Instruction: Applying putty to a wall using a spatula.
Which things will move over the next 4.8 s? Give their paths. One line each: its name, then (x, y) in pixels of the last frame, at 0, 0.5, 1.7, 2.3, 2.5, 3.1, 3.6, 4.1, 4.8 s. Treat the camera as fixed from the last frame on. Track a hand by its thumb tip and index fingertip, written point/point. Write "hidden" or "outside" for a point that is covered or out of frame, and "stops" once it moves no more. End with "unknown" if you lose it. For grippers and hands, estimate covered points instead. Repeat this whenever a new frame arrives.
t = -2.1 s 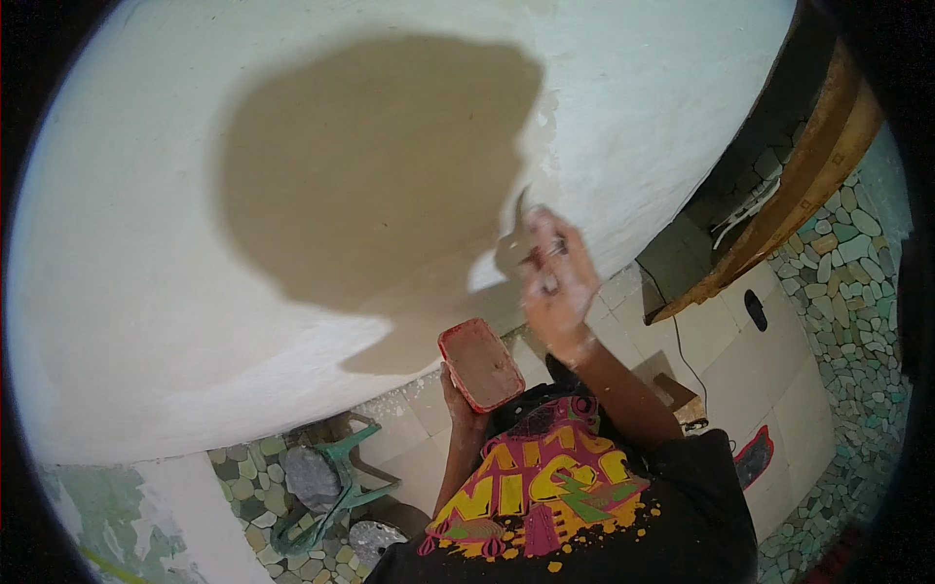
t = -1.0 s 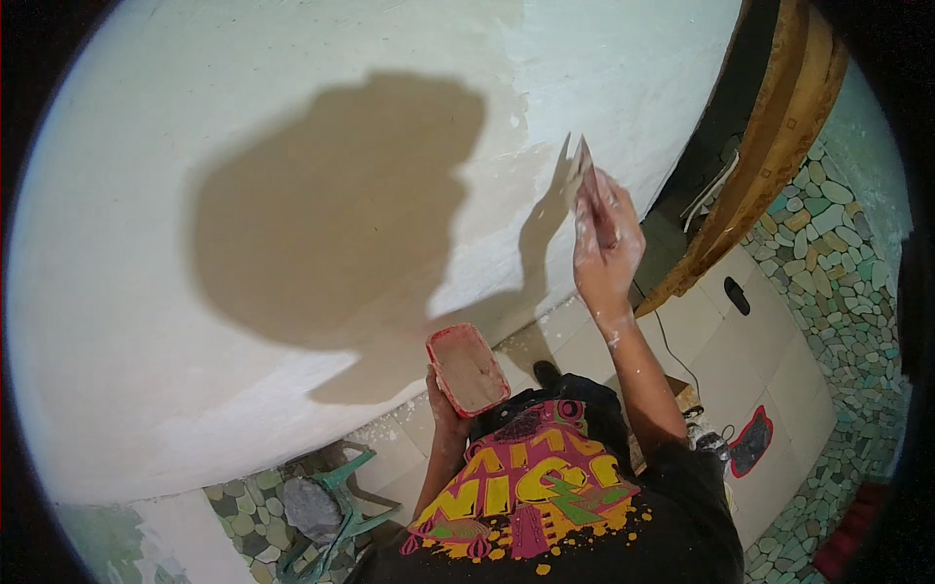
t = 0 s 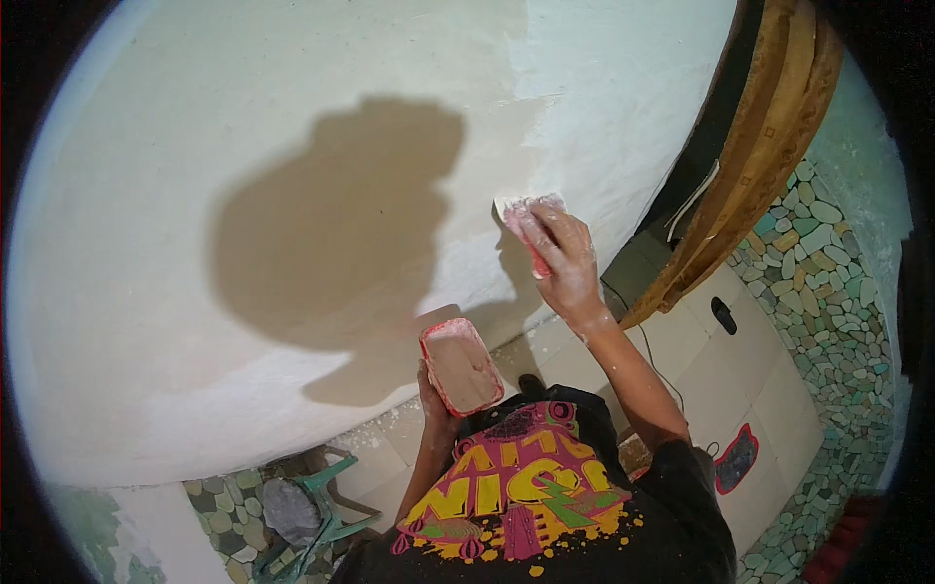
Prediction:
red putty spatula: (529, 226) (504, 141) (552, 93) (511, 74) (527, 163) (500, 75) (526, 81) (570, 36) (502, 122)
red rectangular putty tub: (462, 366) (459, 371) (472, 373) (476, 369) (476, 376) (474, 378) (473, 377) (481, 371) (461, 382)
left hand: (419, 360)/(445, 342) (417, 368)/(442, 347) (434, 369)/(460, 350) (439, 364)/(465, 345) (444, 372)/(471, 351) (438, 378)/(467, 355) (436, 375)/(466, 351) (440, 375)/(467, 350) (424, 382)/(452, 359)
right hand: (534, 246)/(518, 211) (511, 170)/(505, 115) (546, 113)/(544, 69) (511, 122)/(494, 63) (530, 194)/(509, 151) (523, 111)/(503, 52) (531, 124)/(507, 61) (562, 85)/(555, 19) (538, 157)/(505, 92)

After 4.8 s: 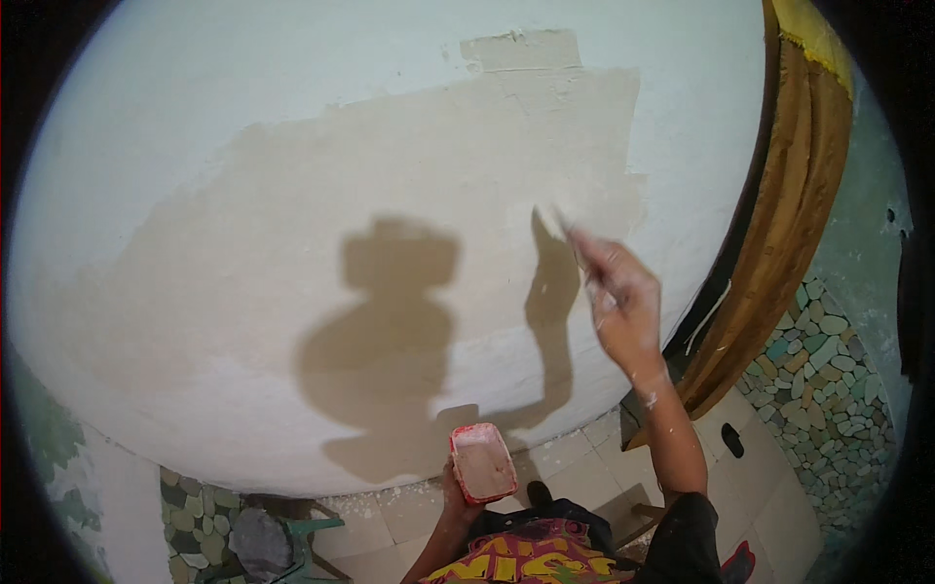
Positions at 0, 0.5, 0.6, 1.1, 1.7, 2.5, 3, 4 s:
red putty spatula: (577, 248) (628, 99) (592, 105) (651, 75) (466, 98) (496, 103) (572, 45) (388, 185)
red rectangular putty tub: (482, 463) (441, 471) (435, 473) (423, 479) (439, 462) (395, 468) (400, 471) (401, 462)
left hand: (449, 455)/(477, 442) (410, 462)/(439, 448) (405, 463)/(433, 449) (388, 467)/(415, 456) (402, 448)/(431, 436) (358, 457)/(388, 443) (366, 459)/(393, 447) (368, 451)/(397, 439)
right hand: (596, 276)/(584, 227) (616, 114)/(616, 66) (584, 127)/(582, 73) (637, 85)/(631, 49) (460, 130)/(444, 70) (502, 122)/(444, 72) (578, 78)/(545, 31) (421, 199)/(345, 164)

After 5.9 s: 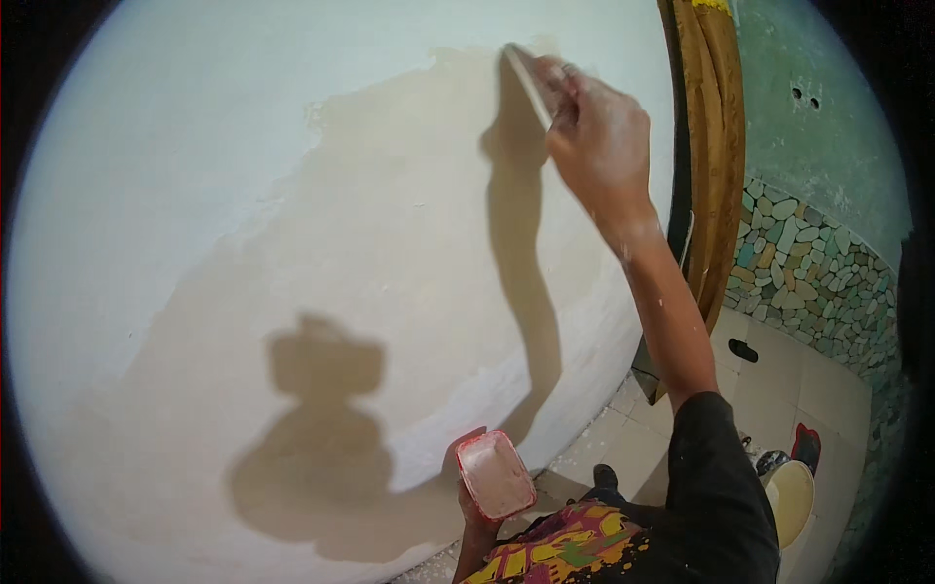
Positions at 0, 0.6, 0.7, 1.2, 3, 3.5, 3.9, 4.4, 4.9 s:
red putty spatula: (542, 85) (567, 138) (537, 166) (521, 216) (586, 245) (506, 125) (516, 239) (548, 125) (538, 94)
red rectangular putty tub: (495, 474) (507, 468) (508, 468) (515, 459) hidden hidden hidden hidden (581, 414)
left hand: (458, 472)/(485, 451) (473, 466)/(503, 443) (475, 465)/(505, 443) (485, 453)/(507, 431) unknown
right hand: (528, 138)/(511, 80) (563, 164)/(553, 127) (537, 203)/(519, 159) (532, 248)/(508, 209) (604, 254)/(574, 236) (536, 137)/(474, 110) (559, 238)/(499, 216) (570, 144)/(543, 103) (568, 122)/(535, 78)

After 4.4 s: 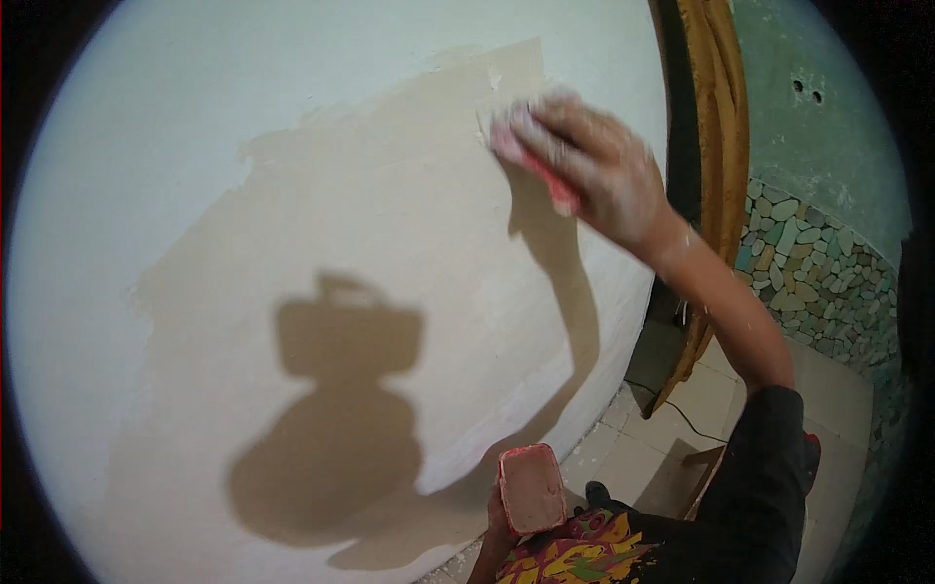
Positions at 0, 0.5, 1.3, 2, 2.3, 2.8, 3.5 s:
red putty spatula: (529, 146) (513, 108) (504, 56) outside outside (615, 25) (496, 72)
red rectangular putty tub: hidden (575, 447) (587, 436) (574, 460) (558, 474) (546, 481) (551, 478)
right hand: (557, 166)/(521, 120) (553, 143)/(508, 89) (532, 82)/(515, 47) (669, 0)/outside outside (621, 39)/(592, 13) (539, 92)/(497, 53)

